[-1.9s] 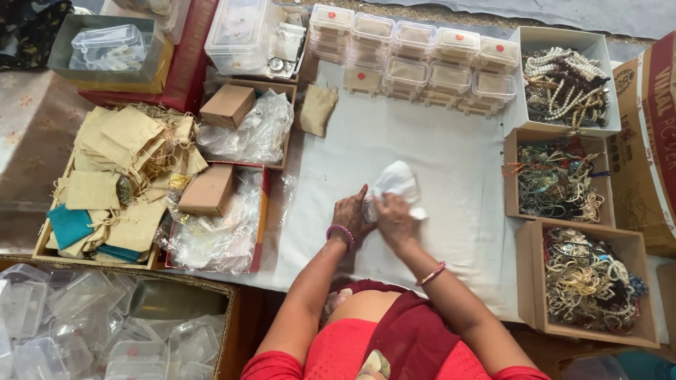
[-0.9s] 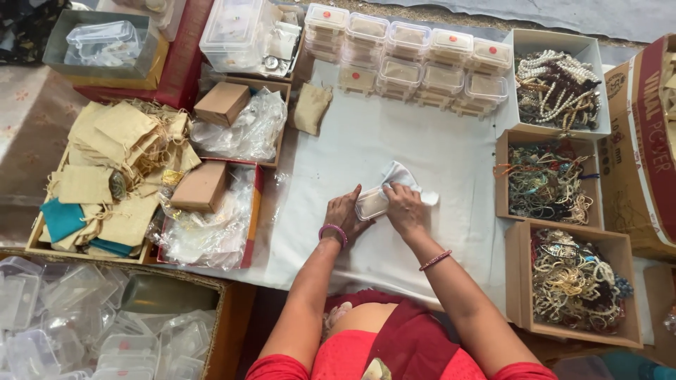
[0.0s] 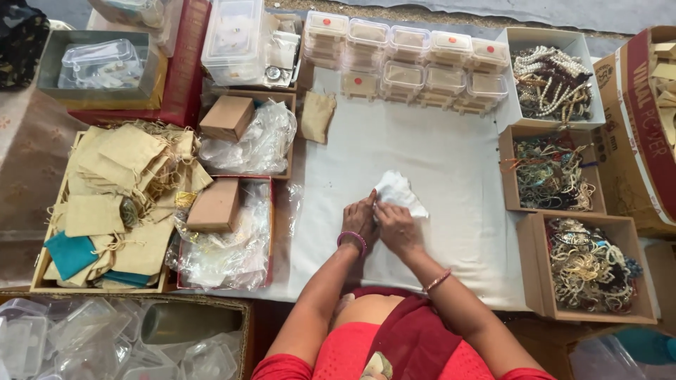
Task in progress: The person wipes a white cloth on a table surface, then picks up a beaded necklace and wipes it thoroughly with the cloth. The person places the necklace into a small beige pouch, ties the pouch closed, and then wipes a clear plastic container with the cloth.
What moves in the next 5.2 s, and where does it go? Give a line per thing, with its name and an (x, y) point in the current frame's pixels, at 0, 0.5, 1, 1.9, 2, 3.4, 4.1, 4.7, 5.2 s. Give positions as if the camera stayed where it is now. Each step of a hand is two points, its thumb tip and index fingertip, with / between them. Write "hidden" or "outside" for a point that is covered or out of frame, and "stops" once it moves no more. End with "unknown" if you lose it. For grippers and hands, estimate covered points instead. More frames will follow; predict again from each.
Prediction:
white cloth: (399, 193) (397, 193) (408, 175) (387, 191) (391, 187) (392, 182) (421, 155) (399, 167) (445, 177)
small clear plastic container: (376, 211) (383, 208) (389, 205) (366, 214) (369, 214) (367, 216) (387, 187) (372, 200) (366, 191)
left hand: (380, 222)/(372, 189) (378, 225)/(372, 189) (392, 227)/(378, 194) (359, 196)/(386, 211) (362, 197)/(381, 217) (361, 204)/(379, 222) (391, 207)/(370, 181) (379, 221)/(354, 181) (374, 197)/(359, 162)
right hand: (383, 219)/(376, 207) (382, 221)/(375, 208) (422, 191)/(412, 182) (378, 223)/(372, 204) (384, 215)/(377, 196) (365, 207)/(374, 186) (422, 169)/(424, 160) (385, 195)/(392, 176) (376, 216)/(372, 182)

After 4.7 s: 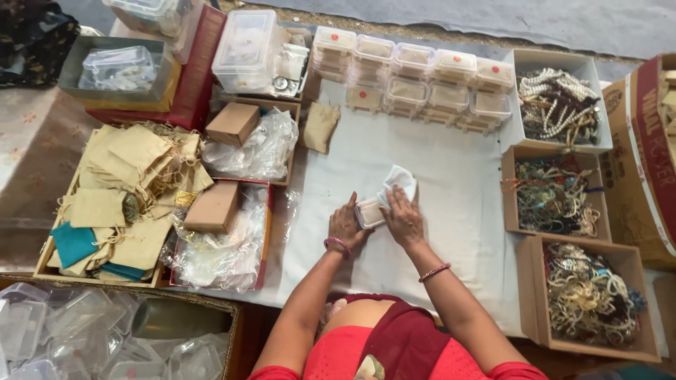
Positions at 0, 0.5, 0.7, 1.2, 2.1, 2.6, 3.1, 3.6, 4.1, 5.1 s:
white cloth: (399, 183) (444, 196) stops
small clear plastic container: (371, 213) (365, 204) (369, 212) (331, 79) (334, 97) stops
cream beaded necklace: hidden hidden hidden hidden hidden hidden hidden hidden (585, 262) (483, 233)
small filled beige pouch: (321, 127) (321, 127) (321, 127) (321, 127) (308, 129) (322, 146) stops
left hand: (374, 233)/(352, 192) (370, 209)/(357, 174) (344, 164)/(324, 138) (333, 145)/(313, 122) (331, 147)/(310, 125) (330, 152)/(325, 138) (357, 169)/(344, 147) (384, 207)/(377, 190) (411, 236)/(402, 219) (386, 239)/(377, 222)
right hand: (381, 208)/(389, 190) (371, 228)/(370, 194) (373, 221)/(360, 192) (324, 82)/(338, 63) (299, 109)/(301, 109) (339, 174)/(344, 151) (415, 250)/(416, 246) (618, 271)/(617, 267) (582, 262)/(587, 261) (496, 211)/(489, 214)

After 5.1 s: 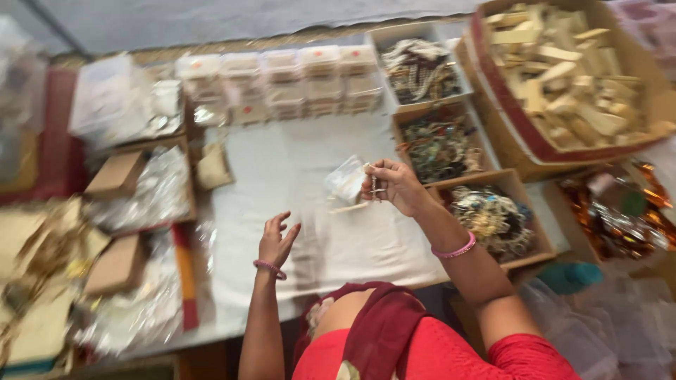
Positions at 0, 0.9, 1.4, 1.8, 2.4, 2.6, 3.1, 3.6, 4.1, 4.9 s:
white cloth: (346, 179) (343, 178) (315, 185) (269, 204) (267, 200) (301, 183) (278, 200) (269, 199) (319, 178) (288, 187)
cream beaded necklace: (370, 190) (289, 211) (287, 214) (297, 202) (297, 202) (282, 211) (292, 202) (293, 203) (288, 210) (292, 205)
left hand: (299, 225)/(288, 213) (283, 247)/(269, 225) (269, 233)/(264, 230) (270, 237)/(263, 222) (269, 236)/(261, 223) (270, 236)/(262, 223) (268, 236)/(259, 219) (268, 237)/(256, 221) (267, 238)/(259, 221) (275, 238)/(266, 218)
right hand: (373, 167)/(370, 171) (335, 193)/(344, 178) (329, 207)/(316, 200) (288, 218)/(271, 215) (274, 224)/(270, 212) (307, 206)/(304, 198) (289, 221)/(278, 216) (293, 215)/(276, 211) (327, 198)/(316, 193) (302, 206)/(291, 201)

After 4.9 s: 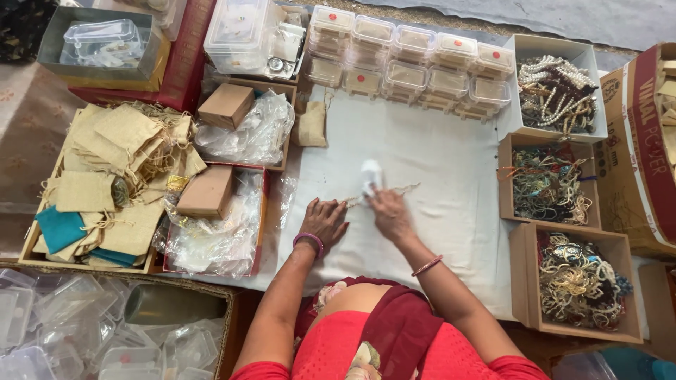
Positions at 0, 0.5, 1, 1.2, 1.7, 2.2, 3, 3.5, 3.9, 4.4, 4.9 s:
white cloth: (371, 177) (422, 182) (423, 188) (422, 183) (422, 192) (400, 189) (414, 190) (378, 187) (396, 178) (422, 183) (390, 194)
cream beaded necklace: (372, 197) (381, 205) (392, 208) (392, 210) (380, 208) (379, 208) (377, 210) (370, 208) (368, 207) (380, 205) (372, 204)
left hand: (345, 224)/(343, 202) (354, 214)/(346, 206) (372, 214)/(371, 204) (373, 209)/(367, 208) (339, 210)/(339, 203) (357, 205)/(357, 206) (342, 210)/(336, 202) (347, 208)/(338, 202) stops
right hand: (380, 201)/(370, 192) (418, 202)/(414, 193) (423, 215)/(418, 205) (415, 208)/(412, 196) (421, 219)/(414, 210) (395, 218)/(396, 206) (415, 217)/(410, 206) (375, 214)/(371, 205) (394, 201)/(386, 188) (422, 207)/(417, 189) (401, 219)/(385, 207)

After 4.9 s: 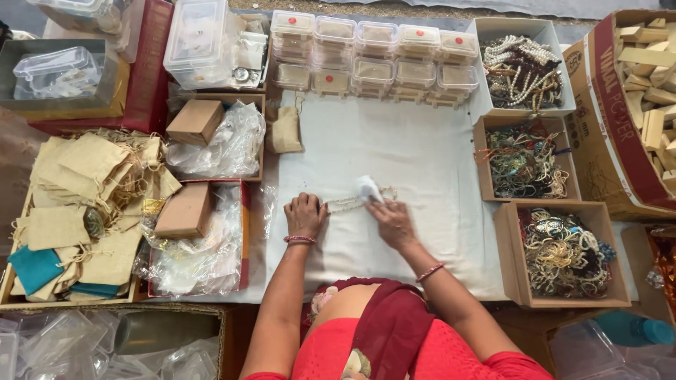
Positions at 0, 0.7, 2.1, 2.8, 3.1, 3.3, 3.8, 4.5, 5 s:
white cloth: (369, 190) (355, 187) (352, 191) (347, 195) (386, 180) (340, 194) (385, 182) (417, 173) (424, 185)
cream beaded necklace: (353, 202) (348, 201) (341, 205) (347, 205) (358, 201) (370, 197) (356, 201) (363, 201) (361, 203)
right hand: (382, 213)/(366, 203) (374, 205)/(359, 191) (369, 207)/(348, 194) (366, 210)/(346, 198) (398, 197)/(384, 183) (365, 201)/(352, 193) (395, 200)/(384, 186) (413, 191)/(414, 165) (392, 189)/(391, 188)

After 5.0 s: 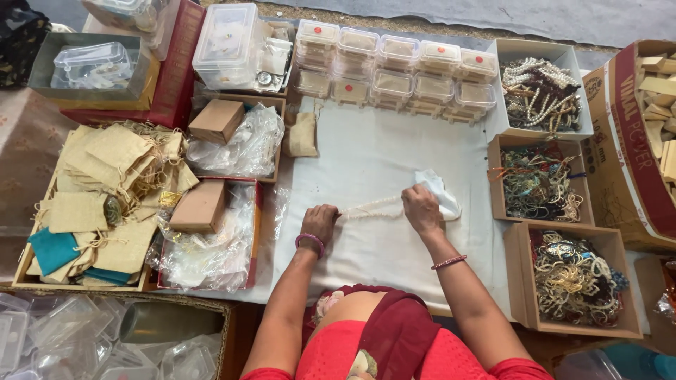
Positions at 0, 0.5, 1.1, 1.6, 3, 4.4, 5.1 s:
white cloth: (437, 194) (428, 182) (382, 186) (346, 199) (369, 167) (402, 187) (432, 188)
left hand: (340, 214)/(335, 211) (346, 229)/(345, 219) (340, 221)/(336, 215) (336, 215)/(332, 210) (341, 214)/(335, 209) (339, 216)/(332, 212) (334, 215)/(335, 210)
right hand: (405, 197)/(404, 195) (428, 203)/(422, 191) (386, 214)/(381, 195) (347, 229)/(343, 207) (383, 198)/(374, 184) (405, 214)/(408, 194) (407, 211)/(407, 207)

